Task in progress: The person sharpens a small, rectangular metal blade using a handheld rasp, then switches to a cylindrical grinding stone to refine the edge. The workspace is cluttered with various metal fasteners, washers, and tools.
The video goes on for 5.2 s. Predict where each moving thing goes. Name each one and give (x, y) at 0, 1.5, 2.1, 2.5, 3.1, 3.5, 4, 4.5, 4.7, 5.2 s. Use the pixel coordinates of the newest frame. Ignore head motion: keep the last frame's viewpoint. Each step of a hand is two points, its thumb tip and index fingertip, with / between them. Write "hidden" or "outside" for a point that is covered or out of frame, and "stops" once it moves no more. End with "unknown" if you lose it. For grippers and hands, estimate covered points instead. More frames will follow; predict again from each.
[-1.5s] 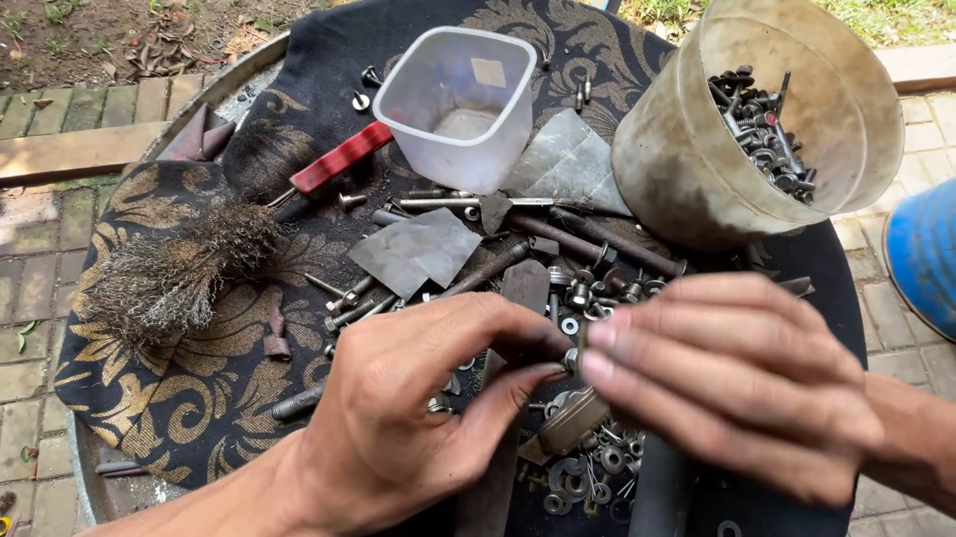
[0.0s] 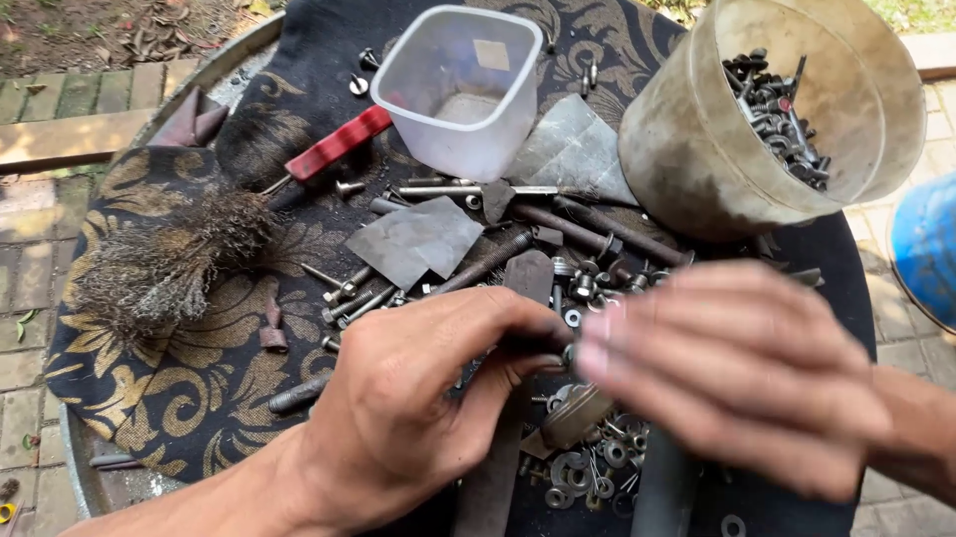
rolled gray sandpaper: (665, 440) (598, 240) (580, 371) (587, 276) (591, 323) (603, 312) (589, 369) (671, 223) (651, 207) (688, 220)
small hex-head bolt: (569, 357) (541, 284) (537, 329) (539, 323) (542, 314) (546, 322) (548, 337) (551, 320) (542, 305) (543, 311)
left hand: (541, 348)/(549, 339) (525, 301)/(514, 278) (496, 321)/(528, 316) (504, 311)/(525, 295) (520, 321)/(523, 303) (511, 317)/(529, 310) (513, 325)/(535, 325) (533, 320)/(531, 306) (517, 295)/(521, 289) (510, 291)/(526, 286)
right hand: (658, 423)/(584, 351) (610, 268)/(604, 199) (591, 456)/(551, 427) (602, 356)/(568, 296) (550, 432)/(547, 359) (581, 423)/(569, 346) (590, 432)/(549, 428) (680, 220)/(680, 186) (686, 228)/(667, 177) (634, 273)/(628, 179)

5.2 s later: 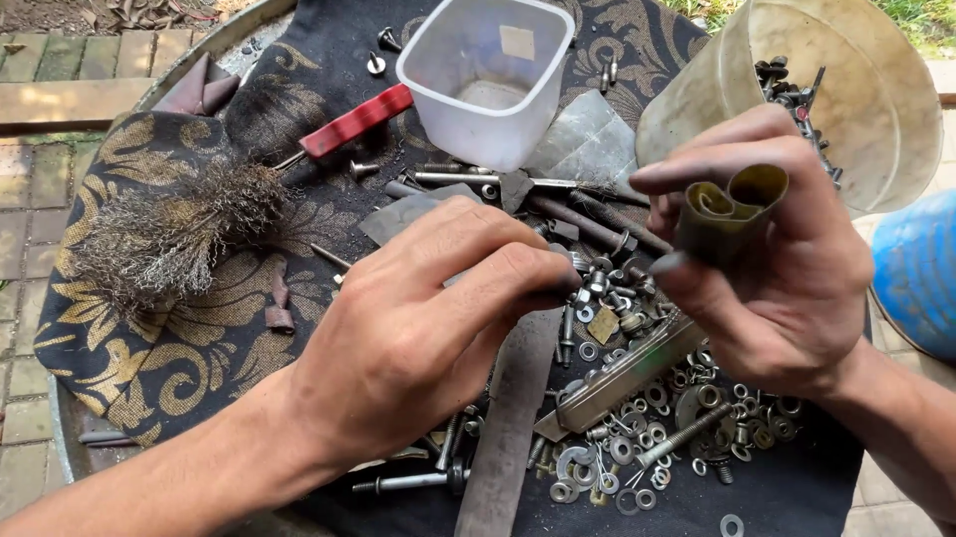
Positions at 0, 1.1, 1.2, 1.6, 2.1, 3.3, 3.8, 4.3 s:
rolled gray sandpaper: (724, 213) (655, 277) (657, 273) (651, 296) (654, 311) (721, 275) (690, 259) (674, 272)
small hex-head bolt: (578, 295) hidden hidden hidden hidden hidden (566, 309) (560, 302)
left hand: (546, 274)/(562, 270) (520, 280)/(557, 277) (528, 292)/(557, 284) (555, 315)/(561, 299) (551, 306)/(547, 293) (522, 297)/(555, 286) (516, 287)/(552, 285) (495, 266)/(539, 285)
right hand: (667, 263)/(663, 170) (658, 342)/(615, 285) (663, 339)/(598, 308) (688, 362)/(609, 329) (743, 243)/(674, 202) (696, 312)/(689, 254) (639, 264)/(641, 261) (627, 269)/(634, 262)

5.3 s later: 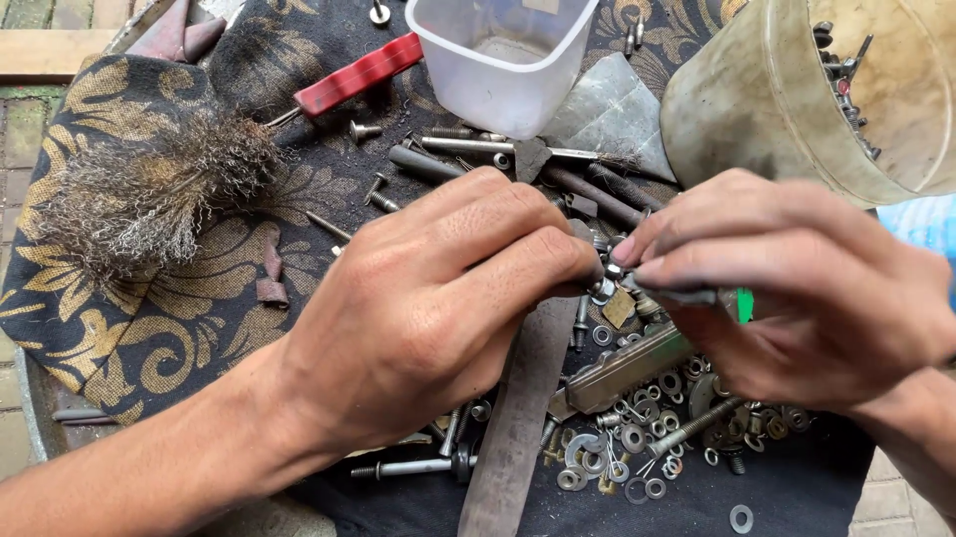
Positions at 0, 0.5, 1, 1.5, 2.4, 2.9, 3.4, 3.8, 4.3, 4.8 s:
rolled gray sandpaper: (687, 283) (710, 260) (732, 238) (752, 217) (757, 230) (751, 239) (762, 246) (780, 227) (765, 245) (764, 236)
left hand: (546, 247)/(583, 263) (546, 277)/(587, 274) (551, 285)/(590, 274) (555, 292)/(590, 280) (556, 300)/(591, 286) (557, 299)/(592, 283) (591, 336)/(611, 302) (586, 337)/(600, 306) (572, 331)/(612, 305) (587, 348)/(611, 318)

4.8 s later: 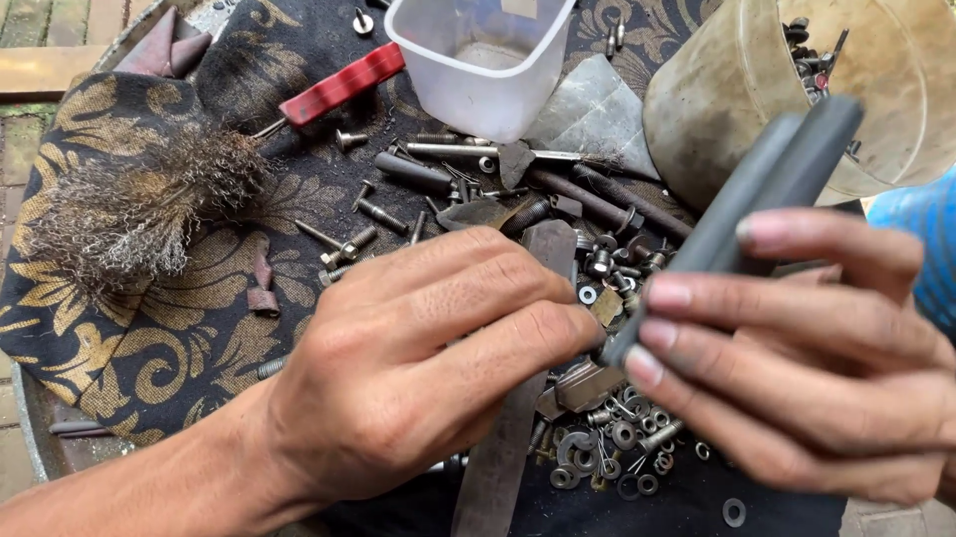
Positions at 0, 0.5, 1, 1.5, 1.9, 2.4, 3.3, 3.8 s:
rolled gray sandpaper: (732, 234) (719, 242) (724, 215) (723, 248) (733, 225) (728, 250) (723, 236) (719, 262)
small hex-head bolt: hidden hidden hidden (606, 337) (611, 340) (621, 345) (610, 341) (622, 359)
left hand: (546, 351)/(580, 320) (537, 349)/(575, 317) (535, 350)/(572, 315) (540, 359)/(577, 319) (540, 362)/(583, 326) (578, 362)/(590, 336) (560, 366)/(585, 333) (574, 393)/(588, 353)
right hand: (653, 351)/(625, 367) (655, 329)/(627, 376) (635, 343)/(617, 367) (640, 361)/(619, 380) (666, 353)/(625, 369) (644, 362)/(636, 385) (646, 367)/(625, 381) (643, 374)/(638, 391)

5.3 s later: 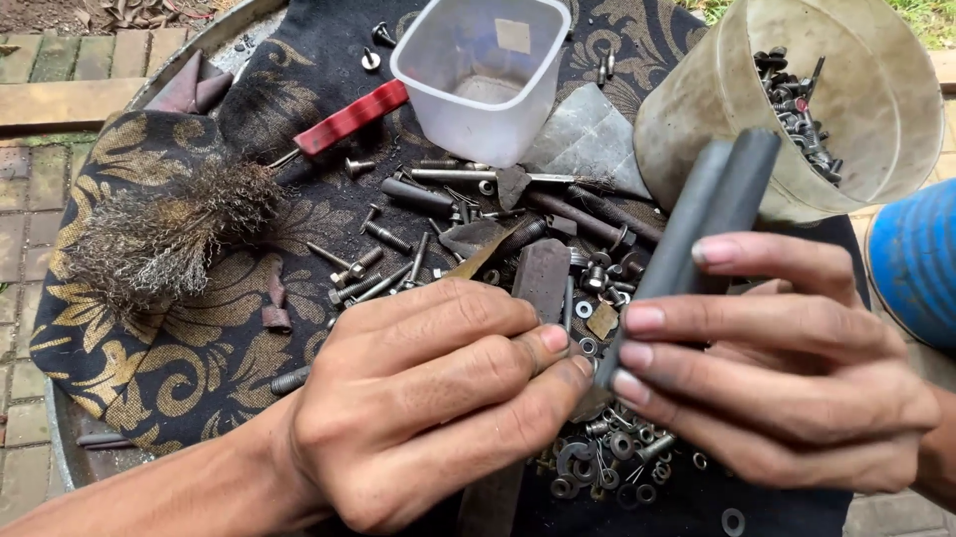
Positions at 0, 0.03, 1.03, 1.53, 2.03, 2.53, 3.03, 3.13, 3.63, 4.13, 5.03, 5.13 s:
rolled gray sandpaper: (690, 257) (693, 256) (710, 298) (717, 271) (709, 237) (684, 284) (684, 231) (673, 280) (687, 256) (730, 216) (721, 268) (710, 252)
small hex-head bolt: (595, 368) (597, 368) (605, 395) (602, 358) (600, 317) (606, 349) (606, 333) (610, 349) (603, 342) (597, 332) (608, 354) (605, 357)
left hand: (580, 395)/(564, 380) (581, 397)/(568, 381) (587, 421)/(583, 404) (556, 367)/(577, 346) (576, 329)/(583, 302) (566, 346)/(587, 329) (582, 351)/(591, 332) (582, 354)/(593, 339) (577, 357)/(588, 347) (580, 349)/(574, 351) (559, 353)/(598, 336) (554, 351)/(595, 343)
right hand: (652, 366)/(615, 390) (647, 377)/(619, 401) (641, 399)/(627, 432) (650, 409)/(635, 411) (667, 376)/(652, 341) (630, 391)/(622, 388) (642, 401)/(621, 369) (637, 413)/(622, 378) (637, 410)/(622, 394) (655, 346)/(612, 364) (652, 375)/(641, 395) (639, 380)/(624, 397)

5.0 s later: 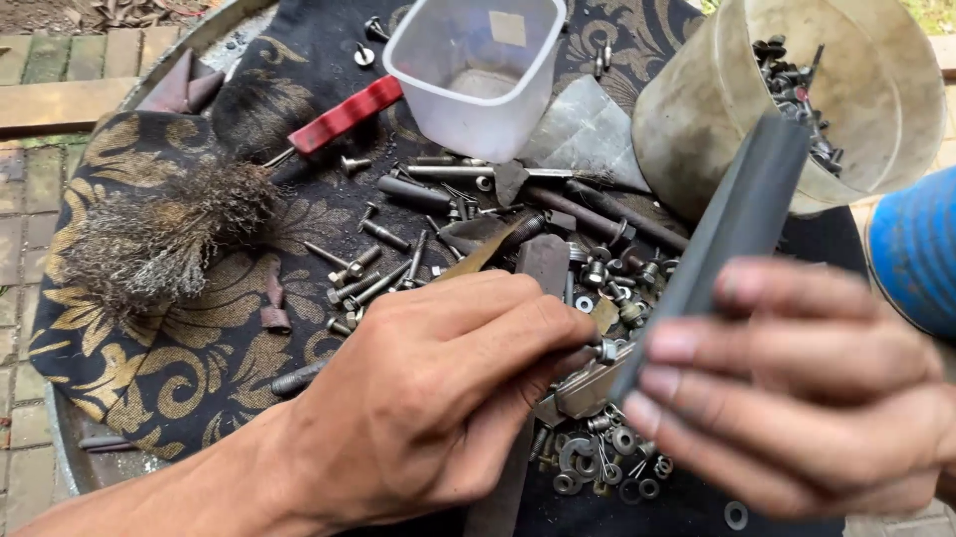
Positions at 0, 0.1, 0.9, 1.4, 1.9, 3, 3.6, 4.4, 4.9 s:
rolled gray sandpaper: (717, 261) (707, 244) (669, 299) (674, 255) (673, 304) (674, 308) (670, 336) (673, 303) (681, 273)
small hex-head bolt: (603, 352) (600, 355) (595, 371) (588, 363) (598, 370) (593, 375) (599, 366) hidden hidden
left hand: (554, 352)/(593, 334) (548, 350)/(590, 341) (527, 354)/(567, 371) (549, 365)/(563, 378) (559, 378)/(571, 378) (563, 377)/(505, 411) (566, 366)/(510, 407) (571, 338)/(490, 411) (563, 333)/(502, 377)
right hand: (649, 370)/(638, 391) (636, 375)/(621, 393) (626, 405)/(609, 424) (617, 409)/(610, 420) (617, 421)/(613, 426) (673, 389)/(627, 403) (631, 402)/(608, 442) (625, 382)/(609, 417) (640, 407)/(633, 408)

